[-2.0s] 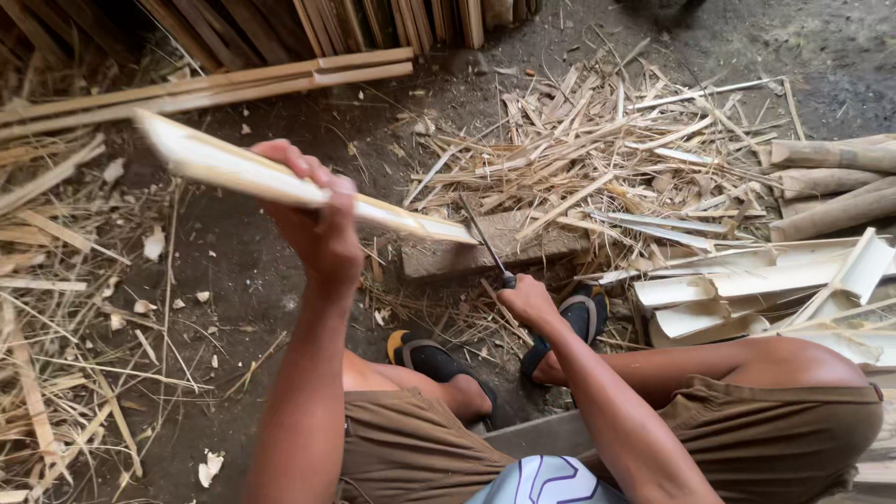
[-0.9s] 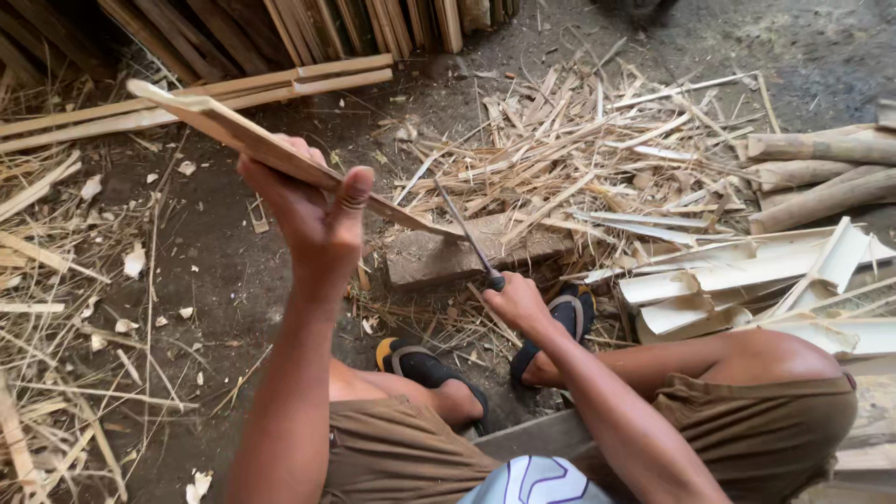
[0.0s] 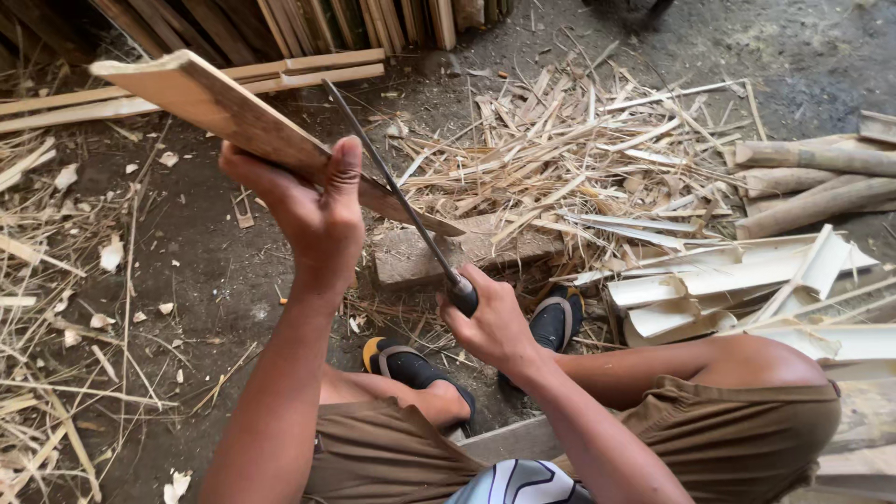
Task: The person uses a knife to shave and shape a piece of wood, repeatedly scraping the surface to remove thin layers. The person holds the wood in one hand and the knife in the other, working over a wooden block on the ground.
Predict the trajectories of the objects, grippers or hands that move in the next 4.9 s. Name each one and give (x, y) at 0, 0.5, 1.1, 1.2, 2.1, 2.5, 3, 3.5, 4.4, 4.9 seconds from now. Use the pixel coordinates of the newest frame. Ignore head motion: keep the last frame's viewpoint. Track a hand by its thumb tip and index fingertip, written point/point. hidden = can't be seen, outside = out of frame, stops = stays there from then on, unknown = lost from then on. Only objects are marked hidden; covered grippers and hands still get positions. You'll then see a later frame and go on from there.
machete knife with dark handle: (409, 210) (438, 241) (480, 251) (477, 239) (425, 215) (472, 238) (413, 205) (437, 219) (451, 217) (463, 237)
long split bamboo slat: (301, 151) (286, 152) (280, 169) (271, 164) (279, 197) (275, 199) (266, 212) (262, 199) (235, 178) (248, 180)
left hand: (346, 135)/(242, 121) (325, 152)/(238, 131) (296, 142)/(218, 125) (293, 144)/(209, 124) (260, 158)/(281, 159) (236, 150)/(237, 151) (288, 214)/(309, 203) (256, 179)/(281, 178) (206, 139)/(232, 151) (206, 118)/(209, 119)
right hand: (453, 293)/(460, 287) (464, 302)/(472, 299) (489, 292)/(498, 296) (490, 295)/(499, 297) (439, 253)/(446, 259) (482, 267)/(483, 292) (454, 282)/(459, 300) (460, 263)/(465, 285) (470, 252)/(476, 265) (471, 256)/(487, 264)

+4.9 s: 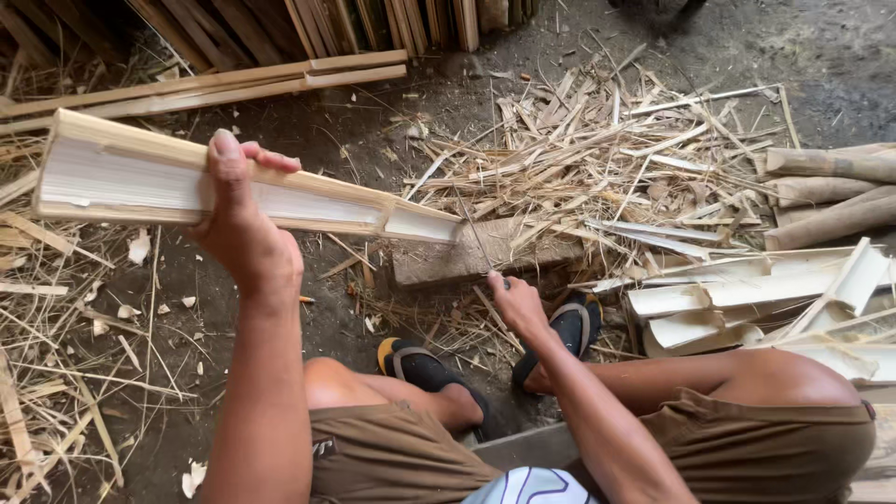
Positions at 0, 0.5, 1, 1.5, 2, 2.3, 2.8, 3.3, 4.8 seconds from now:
machete knife with dark handle: (479, 242) (483, 239) (483, 251) (460, 222) (467, 223) (462, 180) (463, 211) (468, 237) (517, 218)
long split bamboo slat: (266, 193) (263, 152) (268, 192) (263, 267) (266, 260) (262, 267) (260, 252) (270, 271) (687, 163)
left hand: (225, 132)/(228, 130) (235, 148)/(263, 128) (351, 191)/(327, 172) (347, 227)/(341, 220) (364, 221)/(357, 212) (371, 223)/(363, 214) (374, 223)/(367, 211) (375, 219)/(372, 212) (656, 214)/(642, 225)
right hand: (487, 263)/(502, 270) (498, 278)/(493, 305) (493, 312)/(500, 307) (465, 279)/(478, 271) (469, 261)/(479, 260) (474, 263)/(483, 264) (473, 277)/(477, 269) (474, 286)/(482, 281) (669, 223)/(676, 231)

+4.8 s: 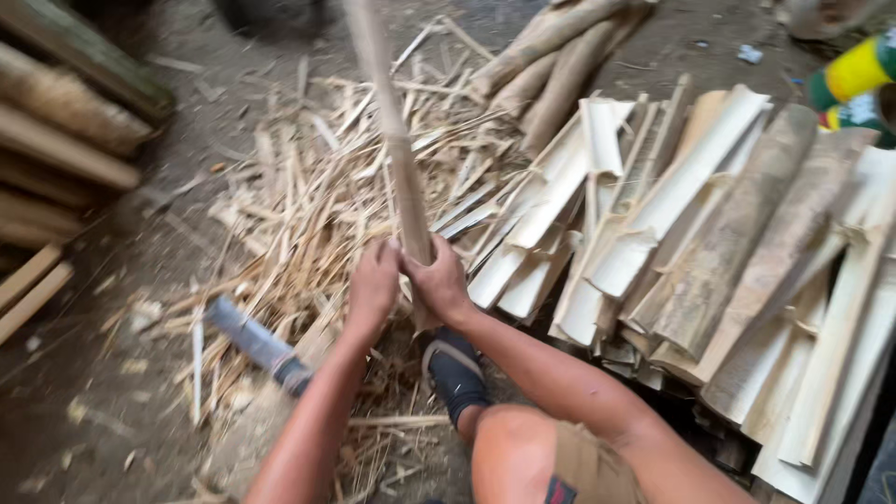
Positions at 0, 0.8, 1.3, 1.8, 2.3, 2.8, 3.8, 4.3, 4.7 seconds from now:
machete knife with dark handle: (263, 350) (263, 350) (263, 350) (263, 350) (239, 358) (214, 367) (182, 416) (162, 413) (249, 419)
long split bamboo slat: (399, 161) (542, 84) stops
curved pale split bamboo piece: (672, 199) (672, 199) (660, 185) (519, 192) (175, 298) outside (3, 501) outside outside
left hand: (390, 247)/(394, 256) (586, 266)/(585, 266) (592, 251)/(587, 258) (436, 354)/(431, 351) (151, 395)/(180, 372) outside outside outside outside
right hand: (398, 255)/(419, 244) (587, 202)/(594, 189) (639, 262)/(661, 239) (479, 289)/(483, 262) (305, 413)/(277, 411) (252, 399)/(245, 370) (283, 473)/(289, 448) (274, 467)/(269, 444) (310, 457)/(302, 438)

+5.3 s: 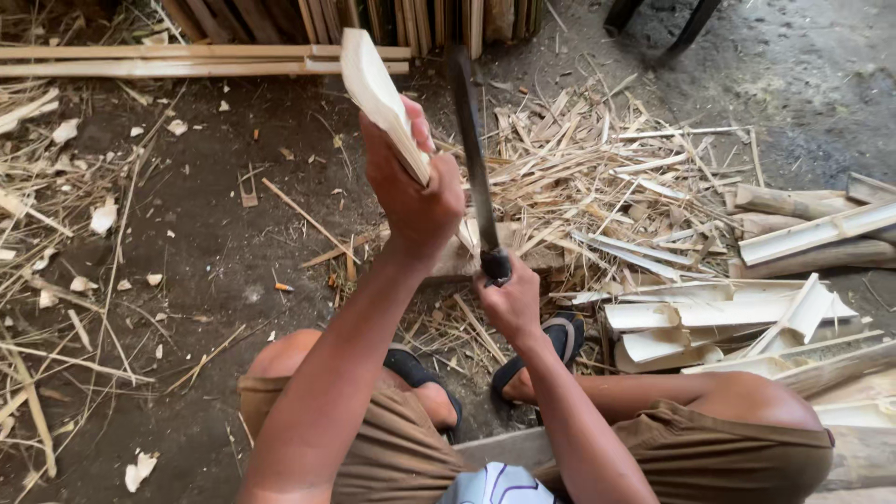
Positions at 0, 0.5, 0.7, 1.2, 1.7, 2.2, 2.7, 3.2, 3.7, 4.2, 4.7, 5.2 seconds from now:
machete knife with dark handle: (479, 182) (478, 184) (488, 235) (504, 166) (486, 232) (471, 212) (568, 234) (461, 224) (449, 198) (453, 220) (450, 226) (470, 235)
curved pale split bamboo piece: (406, 137) (413, 128) (428, 137) (430, 132) (443, 119) (418, 122) (397, 140) (395, 196) (433, 261) (416, 249) (399, 240) (399, 224)
left hand: (433, 152)/(420, 108) (443, 157)/(425, 107) (458, 162)/(443, 117) (458, 156)/(447, 108) (470, 156)/(452, 97) (445, 151)/(437, 112) (428, 163)/(415, 127) (390, 170)/(350, 123) (439, 253)/(395, 225) (427, 254)/(395, 231) (421, 248)/(388, 211) (402, 226)/(359, 206)
right hand: (488, 274)/(494, 264) (484, 280)/(489, 278) (486, 278)/(497, 276) (488, 277)/(495, 270) (485, 285)/(493, 276) (484, 284)/(492, 278) (541, 288)/(549, 287) (484, 299)/(500, 293) (482, 320)/(503, 313) (474, 318)/(490, 307) (475, 303)/(496, 292) (481, 281)/(497, 271)

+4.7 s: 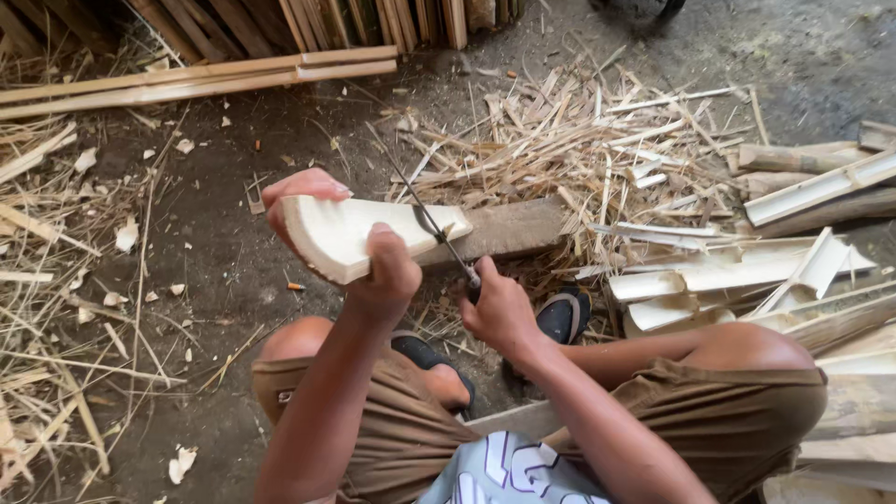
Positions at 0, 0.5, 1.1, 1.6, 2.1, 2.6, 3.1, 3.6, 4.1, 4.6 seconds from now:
machete knife with dark handle: (427, 217) (453, 224) (439, 222) (449, 218) (430, 241) (468, 237) (438, 199) (433, 190) (422, 188) (432, 172)
curved pale split bamboo piece: (367, 232) (355, 216) (308, 208) (306, 187) (292, 187) (292, 176) (350, 222) (401, 284) (403, 298) (394, 284)
left hand: (389, 238)/(351, 206) (358, 217)/(314, 202) (318, 202)/(255, 153) (310, 169)/(245, 112) (253, 170)/(213, 117) (260, 164)/(216, 113) (317, 213)/(265, 181) (405, 328)/(355, 294) (409, 331)/(361, 298) (396, 318)/(348, 289)
right hand: (455, 287)/(474, 274) (465, 267)/(481, 256) (458, 279)/(471, 261) (465, 272)/(479, 256) (446, 283)/(456, 272) (478, 292)/(489, 282) (460, 275)/(477, 264) (470, 296)/(483, 291) (474, 323)/(489, 315) (469, 323)/(482, 310)

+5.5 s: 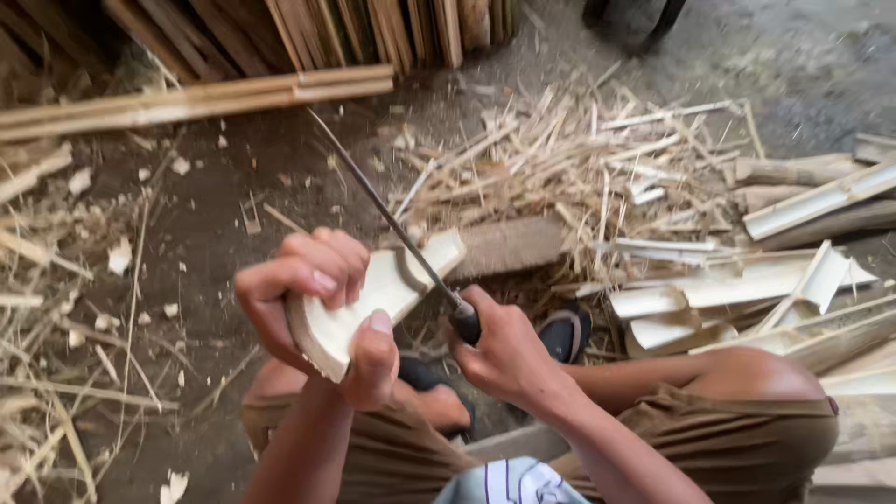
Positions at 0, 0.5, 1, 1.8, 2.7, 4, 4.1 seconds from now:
machete knife with dark handle: (399, 232) (384, 215) (429, 234) (430, 232) (469, 167) (454, 226) (453, 222)
curved pale split bamboo piece: (381, 287) (346, 250) (332, 257) (301, 244) (341, 170) (335, 181) (335, 179)
left hand: (370, 314)/(316, 284) (315, 267)/(253, 236) (296, 262)/(236, 211) (250, 238)/(190, 206) (354, 130)/(326, 88) (344, 140)/(306, 109) (342, 130)/(307, 102)
right hand: (462, 336)/(468, 319) (444, 321)/(444, 295) (457, 308)/(466, 293) (454, 296)/(462, 281) (460, 280)/(466, 274) (467, 285)/(477, 274) (470, 290)/(478, 295)

